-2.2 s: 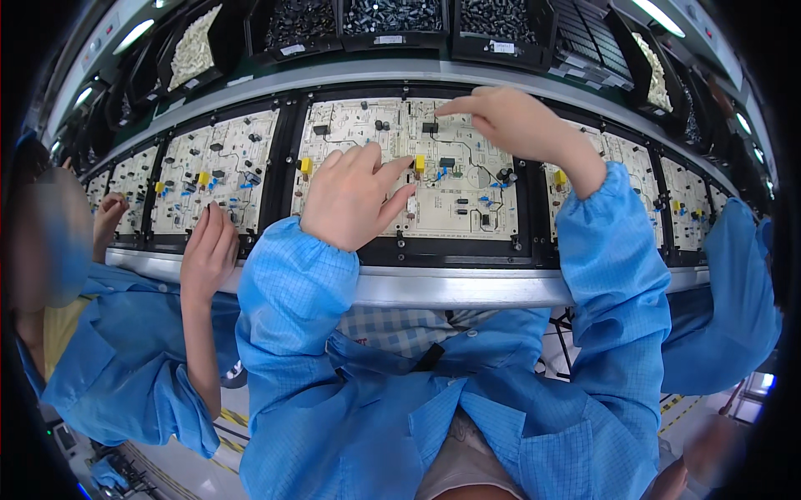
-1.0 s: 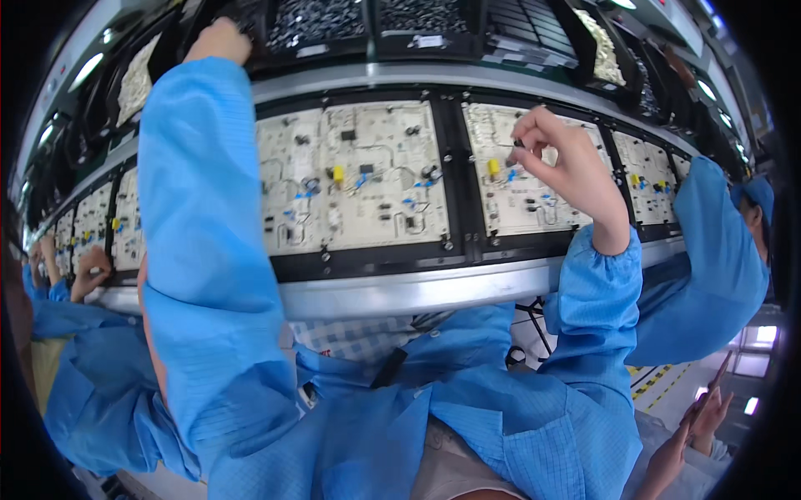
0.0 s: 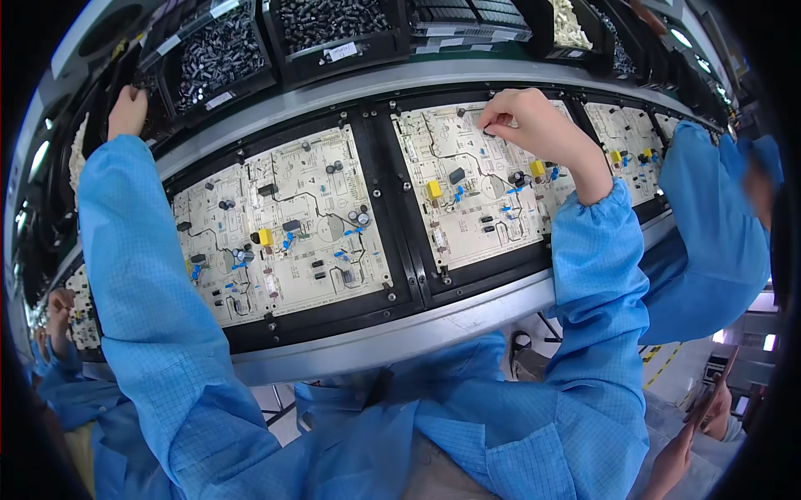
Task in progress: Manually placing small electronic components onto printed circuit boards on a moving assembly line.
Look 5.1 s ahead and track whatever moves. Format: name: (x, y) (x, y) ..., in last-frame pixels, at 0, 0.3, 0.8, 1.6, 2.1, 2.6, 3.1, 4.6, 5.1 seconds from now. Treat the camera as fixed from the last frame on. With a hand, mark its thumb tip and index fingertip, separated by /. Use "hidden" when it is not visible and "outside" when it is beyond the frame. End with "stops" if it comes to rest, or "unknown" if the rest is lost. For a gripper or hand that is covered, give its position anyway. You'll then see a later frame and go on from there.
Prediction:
left hand: (142, 87)/(137, 91) (148, 74)/(147, 66) (412, 156)/(399, 151) (410, 186)/(414, 180) (414, 183)/(414, 176) (431, 174)/(431, 156) (346, 147)/(343, 120) outside unknown
right hand: (493, 128)/(485, 121) (492, 128)/(486, 120) (460, 91)/(452, 75) (356, 6)/(357, 5) (352, 13)/(356, 7) (241, 44)/(235, 42) (250, 35)/(253, 32) (565, 206)/(563, 201) (555, 223)/(554, 208)

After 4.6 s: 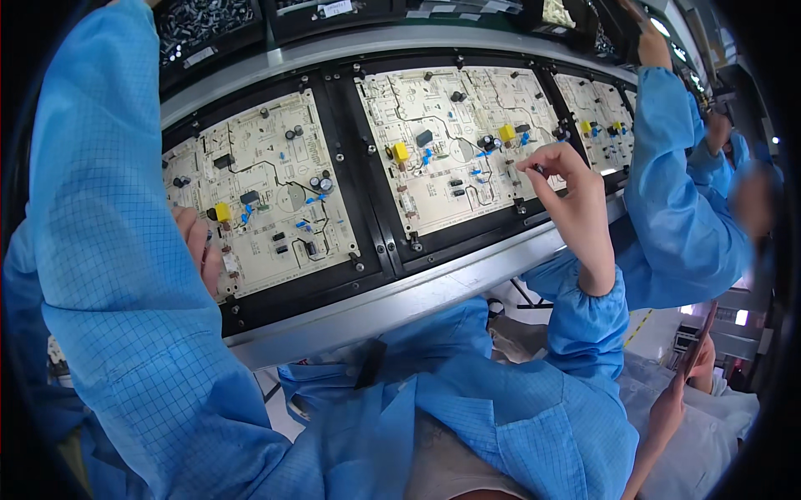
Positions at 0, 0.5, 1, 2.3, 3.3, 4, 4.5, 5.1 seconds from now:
black electrolytic capacitor: (537, 169) (525, 178) (501, 175) (485, 193) (479, 198) stops
black rectangular relay: hidden hidden hidden (449, 121) (384, 98) (399, 114) (383, 103) (389, 104)
right hand: (536, 170)/(534, 165) (526, 188)/(524, 172) (507, 184)/(502, 165) (489, 204)/(487, 185) (439, 143)/(425, 134) (461, 51)/(449, 37) outside outside

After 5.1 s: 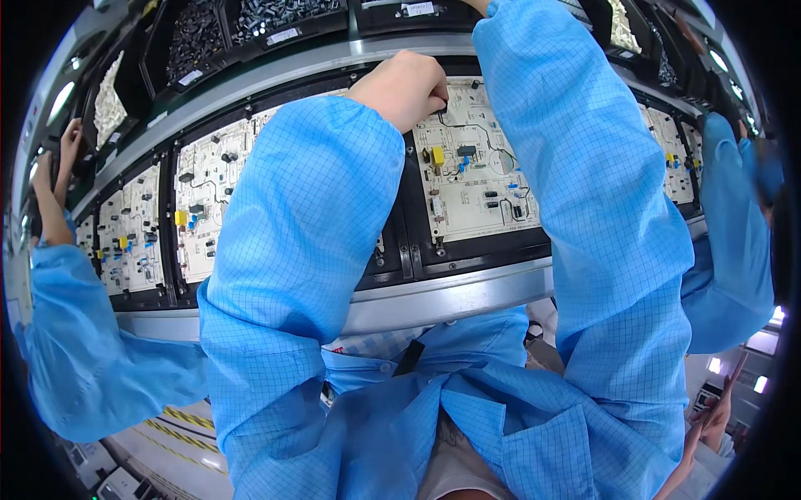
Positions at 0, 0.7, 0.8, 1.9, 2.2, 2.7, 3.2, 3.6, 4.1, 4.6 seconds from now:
left hand: (438, 102)/(436, 94) (439, 104)/(436, 93) (432, 105)/(429, 94) (215, 36)/(207, 42) (214, 40)/(208, 37) (217, 35)/(210, 37) (216, 23)/(207, 29) (261, 10)/(238, 19) (443, 68)/(424, 59) (524, 87)/(528, 74)
right hand: outside outside outside (584, 102)/(580, 96) (583, 109)/(577, 101) (582, 118)/(580, 107) outside outside outside (621, 187)/(617, 176)

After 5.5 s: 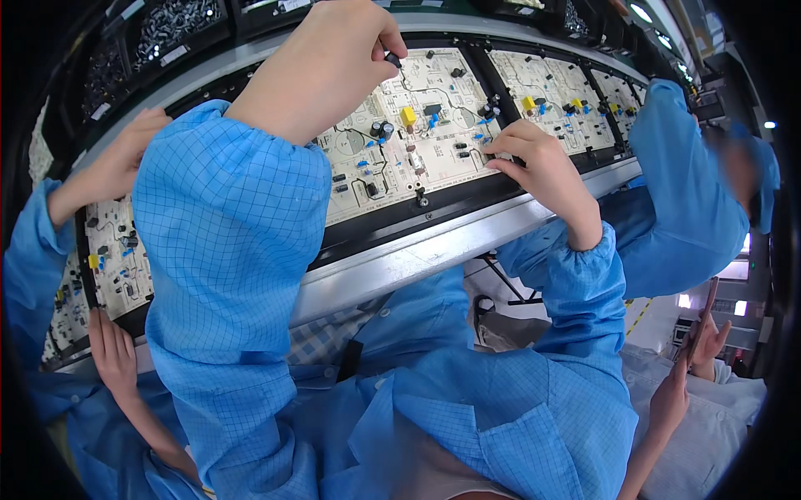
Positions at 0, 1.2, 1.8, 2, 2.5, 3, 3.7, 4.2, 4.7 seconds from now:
small black capacitor: (393, 60) (355, 28) hidden hidden hidden hidden (388, 95) hidden hidden
black rectangular relay: hidden hidden hidden hidden hidden hidden (408, 1) (412, 44) (415, 42)
left hand: (391, 66)/(395, 48) (357, 24)/(351, 14) (379, 92)/(386, 83) (385, 91)/(389, 89) (337, 71)/(339, 79) (323, 47)/(331, 50) (381, 103)/(383, 89) (380, 117)/(383, 105) (375, 117)/(377, 110)
right hand: (496, 165)/(492, 150) (491, 166)/(489, 150) (490, 95)/(482, 80) outside outside outside (414, 10)/outside (422, 49)/(415, 35) (428, 47)/(425, 35)

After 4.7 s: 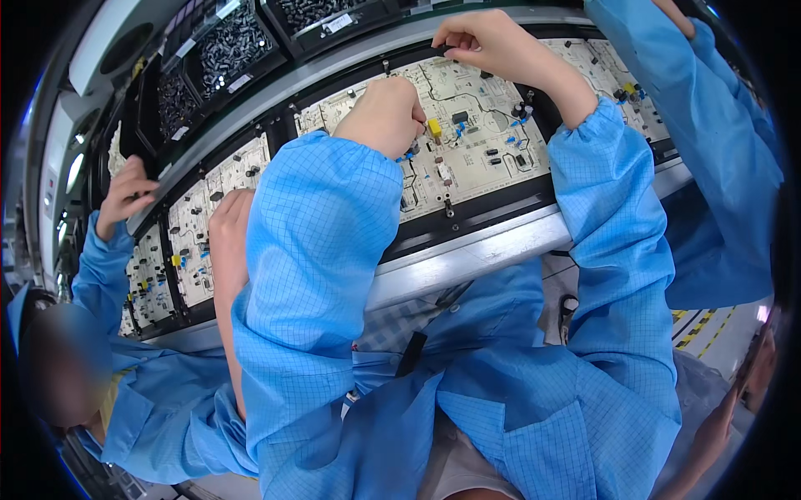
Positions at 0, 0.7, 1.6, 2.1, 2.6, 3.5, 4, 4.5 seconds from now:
black rectangular relay: (442, 49) (421, 79) (434, 87) hidden hidden (420, 91) stops
left hand: (414, 128)/(417, 121) (364, 26)/(355, 20) outside (183, 83)/(187, 90) (195, 90)/(192, 91) (180, 98)/(177, 95) (161, 64)/(157, 70) outside
right hand: (449, 53)/(445, 41) (427, 78)/(421, 68) (440, 84)/(435, 75) (270, 37)/(267, 35) (260, 50)/(258, 49) (634, 126)/(631, 113) (629, 142)/(628, 130) (629, 143)/(627, 129)

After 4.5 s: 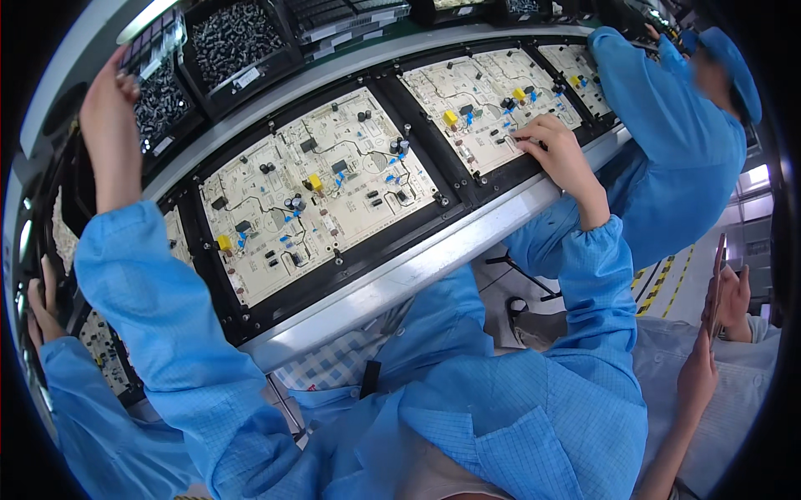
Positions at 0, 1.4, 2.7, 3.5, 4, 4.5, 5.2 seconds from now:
left hand: (123, 57)/(140, 37) (430, 104)/(429, 96) (435, 111)/(435, 107) (450, 123)/(436, 113) (461, 131)/(467, 106) (177, 15)/(169, 17) (147, 48)/(136, 54)
right hand: (529, 149)/(525, 136) (527, 142)/(523, 132) outside outside (278, 24)/(268, 26) (275, 25)/(274, 20) (455, 81)/(450, 77)

